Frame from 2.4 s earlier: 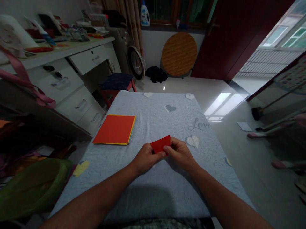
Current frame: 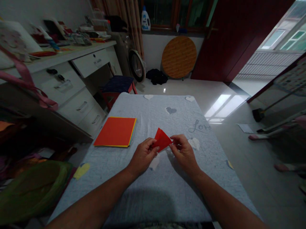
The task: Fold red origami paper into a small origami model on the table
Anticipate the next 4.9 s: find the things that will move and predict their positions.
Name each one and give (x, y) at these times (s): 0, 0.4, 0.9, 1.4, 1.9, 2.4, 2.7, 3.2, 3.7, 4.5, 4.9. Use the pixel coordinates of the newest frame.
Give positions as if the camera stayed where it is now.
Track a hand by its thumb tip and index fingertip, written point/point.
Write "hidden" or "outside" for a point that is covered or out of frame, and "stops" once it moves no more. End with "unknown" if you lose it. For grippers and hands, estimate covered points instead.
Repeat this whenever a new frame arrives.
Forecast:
folded red origami paper: (162, 139) (162, 138) (162, 141) (160, 141) (160, 144) (161, 143) (162, 142) (160, 143) (161, 142) (161, 145) (161, 146)
left hand: (160, 148)/(160, 148) (158, 147)/(161, 148) (158, 149)/(165, 147) (159, 150)/(165, 147) (158, 150)/(162, 148) (157, 150)/(162, 144) (159, 151)/(163, 151) (161, 150)/(158, 149) (163, 149)/(156, 136) (165, 153)/(165, 148) (166, 153)/(165, 152)
right hand: (171, 144)/(170, 140) (171, 144)/(170, 141) (172, 144)/(172, 143) (170, 147)/(168, 143) (167, 151)/(162, 146) (168, 151)/(162, 151) (168, 151)/(164, 151) (166, 150)/(166, 146) (164, 150)/(165, 151) (166, 149)/(164, 150) (166, 149)/(164, 151)

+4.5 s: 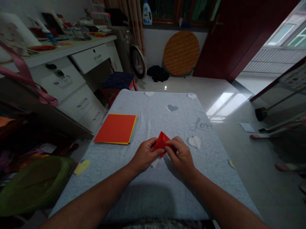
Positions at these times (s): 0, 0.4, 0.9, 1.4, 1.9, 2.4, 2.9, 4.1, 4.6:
folded red origami paper: (162, 143) (162, 144) (160, 145) (162, 145) (164, 143) (165, 151) (160, 140) stops
left hand: (166, 150)/(166, 146) (167, 151)/(165, 150) (166, 150)/(163, 148) (168, 152)/(167, 151) (167, 152)/(165, 151) (165, 159)/(164, 159) (165, 147)/(164, 145) stops
right hand: (167, 147)/(165, 148) (167, 147)/(164, 149) (167, 147)/(166, 147) (168, 146)/(169, 148) (163, 150)/(163, 149) (168, 143)/(169, 146) (173, 141)/(173, 136) (172, 142)/(173, 140) (171, 143)/(171, 143)

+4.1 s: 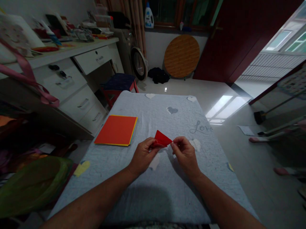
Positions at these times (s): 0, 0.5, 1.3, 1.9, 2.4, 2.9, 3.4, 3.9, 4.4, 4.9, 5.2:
folded red origami paper: (162, 139) (162, 141) (159, 145) (160, 145) (162, 150) (161, 147) (159, 144) (159, 142) (158, 148) (161, 144) (163, 146)
left hand: (162, 147)/(163, 147) (162, 149)/(164, 149) (164, 151)/(162, 146) (165, 152)/(164, 152) (166, 159)/(165, 159) (165, 154)/(165, 152) (164, 150)/(162, 145) (163, 150)/(161, 151) (161, 151)/(160, 152) (161, 151)/(165, 152) (164, 155)/(166, 155)
right hand: (172, 144)/(173, 143) (171, 145)/(171, 145) (169, 152)/(164, 150) (168, 150)/(166, 149) (165, 150)/(165, 151) (168, 146)/(169, 147) (168, 148)/(164, 147) (167, 150)/(163, 148) (168, 153)/(163, 149) (165, 147)/(163, 143) (165, 144)/(167, 146)

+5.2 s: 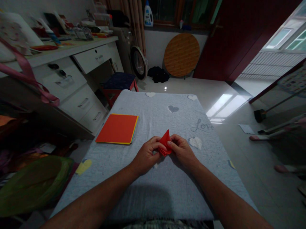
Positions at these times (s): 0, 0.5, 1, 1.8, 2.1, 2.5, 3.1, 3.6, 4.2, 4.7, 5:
left hand: (166, 153)/(168, 153) (167, 150)/(169, 148) (163, 146)/(165, 143) (163, 149)/(167, 150) (164, 150)/(164, 149) (165, 152)/(169, 148) (167, 153)/(167, 151) (165, 149)/(166, 147) (164, 153)/(167, 153) (165, 154)/(168, 154) (166, 155)/(168, 154)
right hand: (167, 142)/(168, 144) (168, 141)/(171, 141) (167, 143)/(166, 145) (167, 144)/(167, 145) (167, 145)/(170, 143) (166, 144)/(170, 143) (169, 143)/(172, 143) (169, 146)/(168, 145) (170, 147)/(163, 145) (170, 147)/(164, 149) (170, 149)/(167, 152)

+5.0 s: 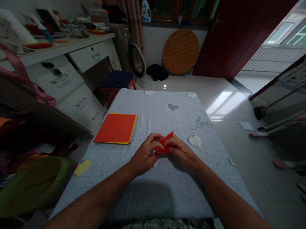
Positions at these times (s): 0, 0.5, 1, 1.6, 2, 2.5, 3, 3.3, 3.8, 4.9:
left hand: (165, 154)/(167, 153) (168, 159)/(167, 155) (167, 159)/(166, 158) (168, 160)/(166, 159) (167, 158)/(168, 158) (167, 158)/(167, 155) (165, 155)/(164, 152) (165, 154)/(162, 147) (165, 149)/(162, 148) (165, 149)/(162, 151)
right hand: (169, 148)/(166, 151) (168, 147)/(169, 151) (170, 152)/(162, 154) (167, 148)/(168, 152) (166, 149)/(167, 151) (166, 147)/(163, 143) (169, 146)/(168, 142) (167, 146)/(166, 144) (170, 145)/(169, 136) (167, 149)/(163, 147)

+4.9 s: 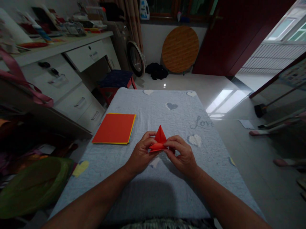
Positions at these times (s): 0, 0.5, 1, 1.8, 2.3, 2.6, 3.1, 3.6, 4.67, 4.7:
folded red origami paper: (159, 141) (159, 142) (159, 145) (158, 148) stops
right hand: (166, 149)/(162, 148) (165, 150)/(163, 148) (165, 151)/(160, 147) (166, 151)/(160, 150) (166, 151)/(160, 150) (165, 153)/(160, 150) (165, 155)/(157, 152) (166, 154)/(162, 152) stops

